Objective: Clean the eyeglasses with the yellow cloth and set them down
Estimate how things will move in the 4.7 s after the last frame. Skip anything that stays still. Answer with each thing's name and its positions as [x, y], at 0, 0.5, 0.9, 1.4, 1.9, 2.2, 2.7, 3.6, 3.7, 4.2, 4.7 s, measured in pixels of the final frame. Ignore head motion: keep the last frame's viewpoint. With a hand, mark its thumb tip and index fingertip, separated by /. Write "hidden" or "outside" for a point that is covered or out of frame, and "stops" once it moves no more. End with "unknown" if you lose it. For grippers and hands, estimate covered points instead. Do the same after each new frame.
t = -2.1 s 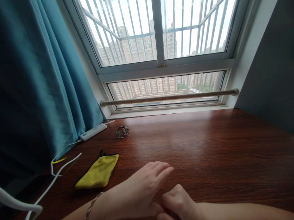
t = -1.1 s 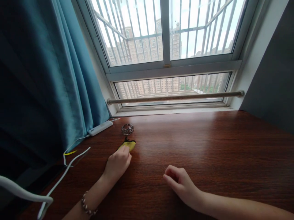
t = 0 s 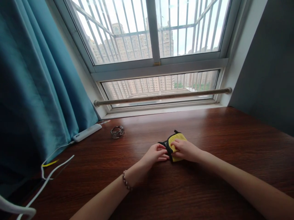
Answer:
yellow cloth with black trim: [175, 145] [176, 147] [176, 149] [177, 150] [177, 149] [174, 146] [173, 148] [174, 148] [174, 149] [175, 152] [174, 158]
round clear glass dish (ashtray): [118, 132] [118, 132] [118, 133] [118, 135] [147, 131] [161, 145] [162, 142] [168, 150] [169, 150] [170, 152] [167, 152]
left hand: [168, 149]/[165, 147] [116, 131]/[112, 134] [117, 132]/[117, 135] [115, 134]/[114, 138] [145, 136]/[146, 136] [161, 150]/[160, 143] [163, 146]/[160, 143] [172, 163]/[166, 143] [173, 165]/[166, 142] [174, 169]/[167, 142] [170, 165]/[169, 147]
right hand: [174, 154]/[172, 149] [176, 152]/[173, 148] [176, 154]/[174, 150] [174, 153]/[173, 150] [180, 134]/[181, 134] [178, 140]/[174, 139] [173, 142]/[172, 142] [173, 151]/[170, 146] [174, 150]/[171, 145] [173, 152]/[171, 152] [170, 151]/[171, 154]

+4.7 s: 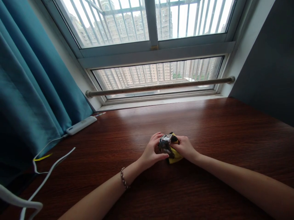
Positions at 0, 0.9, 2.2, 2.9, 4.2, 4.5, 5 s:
left hand: [169, 158]/[168, 139] [172, 165]/[167, 135] [170, 159]/[166, 136] [173, 160]/[165, 133] [172, 160]/[168, 137] [172, 161]/[166, 134] [166, 151]/[170, 141]

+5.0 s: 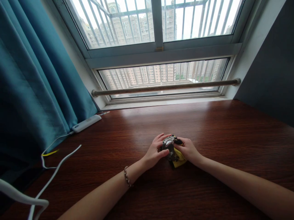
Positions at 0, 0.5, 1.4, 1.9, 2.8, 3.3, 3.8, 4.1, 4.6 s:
left hand: [170, 152]/[173, 142] [175, 162]/[168, 133] [175, 163]/[170, 136] [176, 165]/[169, 134] [176, 168]/[169, 135] [174, 171]/[170, 136] [173, 161]/[172, 138] [175, 165]/[168, 134] [173, 166]/[170, 137]

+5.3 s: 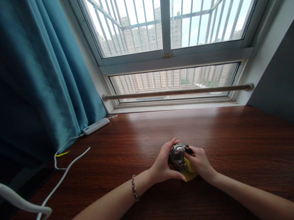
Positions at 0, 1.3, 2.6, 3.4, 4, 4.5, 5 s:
yellow cloth with black trim: [188, 166] [187, 164] [184, 154] [185, 158] [185, 159] [190, 163] [188, 165]
left hand: [185, 182]/[177, 141] [176, 162]/[178, 149] [186, 169]/[178, 144] [186, 175]/[178, 145] [185, 168]/[175, 144] [185, 166]/[174, 145] [177, 171]/[172, 149]
right hand: [181, 150]/[184, 156] [183, 149]/[187, 156] [180, 166]/[184, 170] [184, 164]/[184, 172] [180, 162]/[184, 169] [193, 141]/[192, 151] [185, 147]/[190, 156]

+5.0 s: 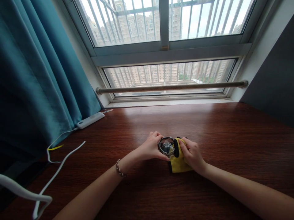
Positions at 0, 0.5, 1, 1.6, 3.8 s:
left hand: [170, 163]/[166, 142] [159, 146]/[163, 140] [167, 161]/[173, 139] [162, 158]/[164, 142] outside
right hand: [179, 141]/[183, 149] [179, 141]/[183, 149] [179, 141]/[182, 150] [178, 141]/[182, 150] [191, 133]/[190, 141]

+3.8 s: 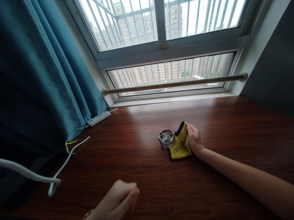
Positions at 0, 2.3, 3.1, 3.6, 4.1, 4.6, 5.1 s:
yellow cloth with black trim: [180, 144] [175, 144] [180, 143] [179, 143] [179, 142] [177, 140] [175, 139]
round clear glass dish (ashtray): [166, 139] [165, 138] [171, 130] [171, 133] [170, 131] [169, 134] [165, 133]
left hand: [140, 189]/[133, 210] [163, 130]/[160, 136] [164, 127]/[170, 131] [160, 126]/[168, 134] [164, 129]/[173, 132] [163, 128]/[171, 131] [170, 138]/[171, 130]
right hand: [187, 125]/[187, 132] [172, 138]/[168, 127] [178, 124]/[175, 128] [179, 125]/[174, 126] [175, 133]/[175, 122] [169, 143]/[172, 125] [173, 138]/[170, 127]

